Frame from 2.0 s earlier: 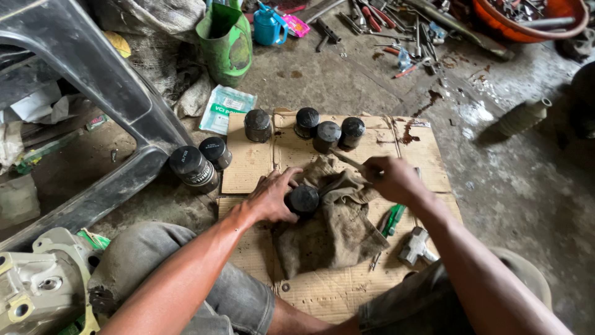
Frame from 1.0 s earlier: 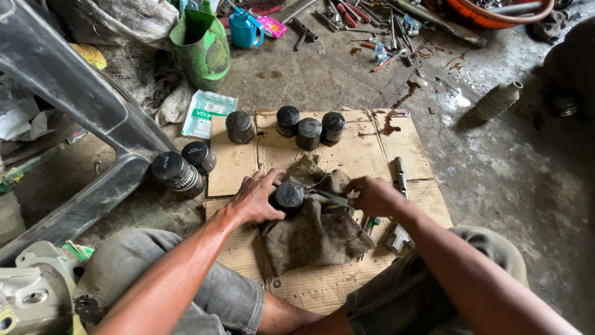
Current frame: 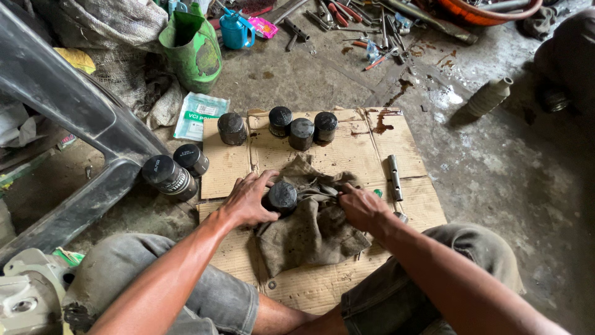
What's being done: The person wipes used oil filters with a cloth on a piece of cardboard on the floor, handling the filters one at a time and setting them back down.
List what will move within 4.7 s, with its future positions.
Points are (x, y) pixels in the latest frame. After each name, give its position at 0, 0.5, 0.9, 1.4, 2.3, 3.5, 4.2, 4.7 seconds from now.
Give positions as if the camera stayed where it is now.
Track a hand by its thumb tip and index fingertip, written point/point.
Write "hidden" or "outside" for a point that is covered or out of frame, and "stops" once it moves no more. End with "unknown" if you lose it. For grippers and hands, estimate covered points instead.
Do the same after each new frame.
black oil filter: (281, 197) (280, 197) (281, 199) (272, 172) (281, 187) (299, 181) (328, 167) (331, 167)
dirty brown cloth: (310, 221) (310, 221) (310, 221) (317, 204) (308, 197) (311, 203) (310, 200) (316, 193)
green-handled knife: (337, 193) (352, 186) (365, 181) stops
left hand: (275, 221)/(276, 173) (273, 222)/(273, 173) (283, 222)/(276, 167) (280, 191)/(256, 139) (278, 199)/(271, 157) (300, 196)/(277, 158) (271, 173)/(257, 183) (284, 194)/(271, 197)
right hand: (351, 202)/(350, 200) (376, 196)/(379, 202) (370, 176)/(376, 176) (359, 149)/(354, 146) (301, 192)/(292, 200) (315, 161)/(300, 181) (351, 151)/(337, 158) (356, 149)/(339, 157)

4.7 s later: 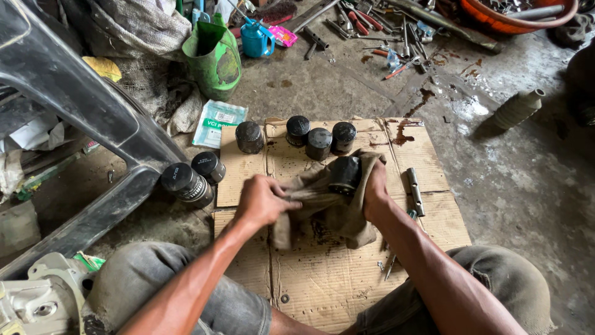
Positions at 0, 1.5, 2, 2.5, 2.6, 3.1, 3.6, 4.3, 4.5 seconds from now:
black oil filter: (344, 176) hidden (313, 200) (314, 203) (314, 204) (314, 207) (304, 203) (287, 197) (285, 206)
dirty brown cloth: (328, 203) (317, 195) (323, 190) (314, 189) (316, 189) (316, 193) (304, 202) (313, 205) (307, 204)
left hand: (296, 203)/(283, 206) (315, 187)/(319, 192) (290, 175)/(310, 182) (281, 180)/(298, 187) (286, 181)/(299, 190) (297, 174)/(308, 184) (276, 168)/(299, 178) (274, 170)/(285, 177) (283, 171)/(294, 183)
right hand: (370, 159)/(352, 167) (331, 182)/(338, 188) (336, 177)/(336, 188) (311, 187)/(319, 200) (323, 182)/(325, 187) (328, 177)/(322, 182) (301, 204)/(310, 183) (328, 196)/(324, 180) (324, 209)/(314, 184)

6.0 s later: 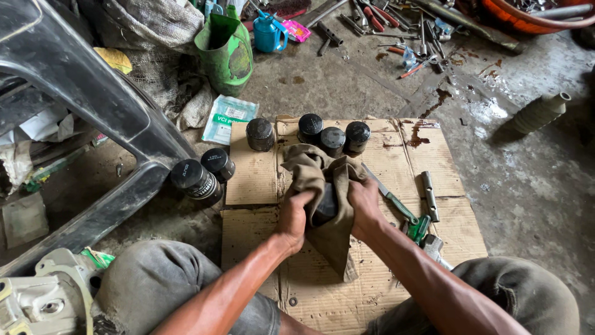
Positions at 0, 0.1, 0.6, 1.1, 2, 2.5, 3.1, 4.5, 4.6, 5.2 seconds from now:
black oil filter: (324, 205) (330, 214) (314, 200) hidden hidden (302, 186) (292, 198) (293, 203) (294, 204) (298, 197)
dirty brown cloth: (328, 203) (327, 200) (323, 206) (323, 203) (305, 189) (317, 200) (312, 203) (314, 210) (315, 211) (325, 212)
left hand: (315, 194)/(322, 186) (336, 206)/(332, 195) (307, 183)/(312, 192) (317, 189)/(324, 194) (273, 165)/(292, 174) (280, 158)/(304, 167) (294, 163)/(287, 179) (301, 160)/(313, 177) (303, 161)/(310, 170) (301, 162)/(302, 176)
right hand: (348, 181)/(338, 172) (350, 185)/(336, 182) (330, 187)/(324, 199) (333, 181)/(323, 175) (283, 198)/(306, 174) (332, 184)/(323, 169) (308, 198)/(312, 183) (304, 200)/(309, 190) (312, 197)/(310, 191) (334, 199)/(325, 188)

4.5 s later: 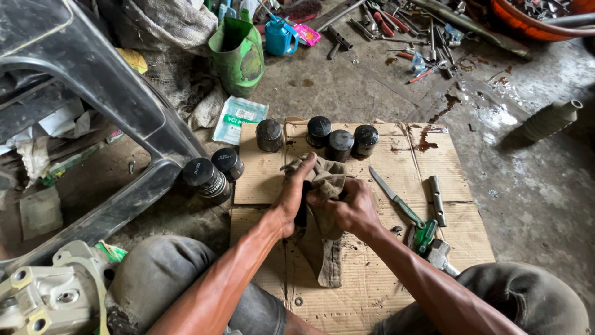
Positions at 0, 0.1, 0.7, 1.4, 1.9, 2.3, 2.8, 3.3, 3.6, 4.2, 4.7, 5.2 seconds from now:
black oil filter: (303, 203) (303, 204) (308, 197) (292, 194) (306, 190) (326, 185) (341, 195) (308, 194) (291, 193) (292, 188) (297, 181) (304, 185)
dirty brown cloth: (324, 209) (325, 210) (334, 212) (323, 203) (324, 215) (333, 214) (322, 226) (322, 200) (325, 195) (325, 198) (326, 221) (327, 223)
left hand: (312, 160)/(322, 178) (314, 161)/(319, 171) (312, 163)/(312, 176) (293, 170)/(309, 176) (297, 165)/(289, 175) (329, 179)/(315, 164) (347, 209)/(338, 197) (305, 171)/(312, 182) (297, 172)/(310, 184) (299, 161)/(308, 172) (296, 157)/(299, 167) (299, 162)/(299, 177)
right hand: (314, 199)/(319, 190) (321, 197)/(319, 191) (343, 199)/(334, 189) (325, 222)/(335, 215) (330, 189)/(318, 194) (349, 172)/(337, 184) (341, 183)/(322, 194) (326, 194)/(322, 213) (336, 213)/(346, 224) (329, 212)/(319, 210) (351, 194)/(343, 186) (332, 212)/(322, 210)

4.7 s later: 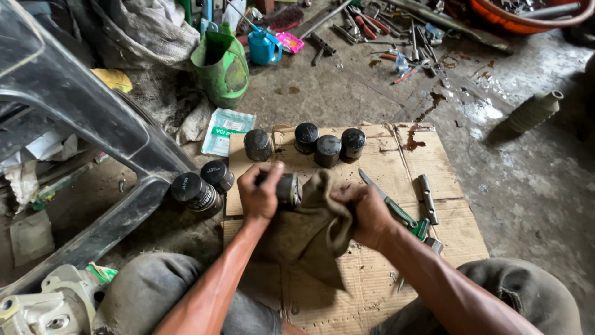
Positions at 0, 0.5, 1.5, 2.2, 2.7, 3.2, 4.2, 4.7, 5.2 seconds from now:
black oil filter: (282, 189) (289, 193) (280, 195) (288, 180) (279, 183) (285, 195) (293, 195) (283, 177) (290, 191)
dirty brown cloth: (311, 228) (313, 229) (314, 235) (322, 227) (323, 223) (316, 219) (324, 228) (312, 237) (313, 233)
left hand: (279, 166)/(283, 175) (283, 170)/(284, 185) (255, 160)/(282, 173) (270, 161)/(295, 177) (266, 159)/(294, 174) (290, 168)/(317, 184) (281, 163)/(306, 183) (293, 189)/(285, 161) (299, 215)/(289, 175)
right hand: (334, 199)/(325, 192) (318, 218)/(307, 217) (314, 196)/(309, 192) (333, 183)/(329, 174) (335, 178)/(325, 166) (301, 217)/(297, 206) (340, 162)/(333, 166) (322, 227)/(318, 227) (381, 197)/(391, 187)

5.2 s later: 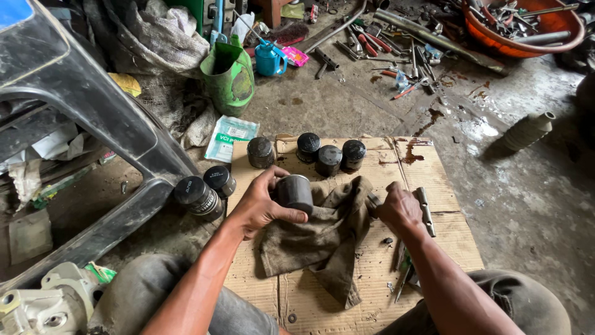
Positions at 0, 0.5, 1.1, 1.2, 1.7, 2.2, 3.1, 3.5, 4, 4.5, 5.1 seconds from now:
black oil filter: (295, 195) (300, 207) (292, 211) (293, 214) (291, 211) (293, 212) (289, 213) (288, 213) (289, 212) (289, 214) (265, 179)
green-handled knife: (377, 205) (354, 212) (318, 223) (315, 207) (311, 213) (316, 219) (321, 212) (316, 220) hidden hidden (326, 218)
left hand: (303, 219)/(294, 180) (309, 229)/(303, 189) (293, 238)/(287, 196) (292, 238)/(289, 198) (290, 234)/(287, 198) (285, 232)/(291, 196) (288, 238)/(286, 198) (271, 230)/(283, 198) (271, 225)/(287, 197) (282, 232)/(287, 199) (261, 166)/(270, 186)
right hand: (381, 205)/(392, 195) (356, 191)/(344, 178) (332, 224)/(313, 214) (328, 210)/(314, 206) (328, 214)/(309, 213) (326, 209)/(309, 208) (327, 210)/(317, 209) (319, 225)/(315, 223) (323, 202)/(314, 203) (331, 220)/(312, 217) (332, 216)/(327, 220)

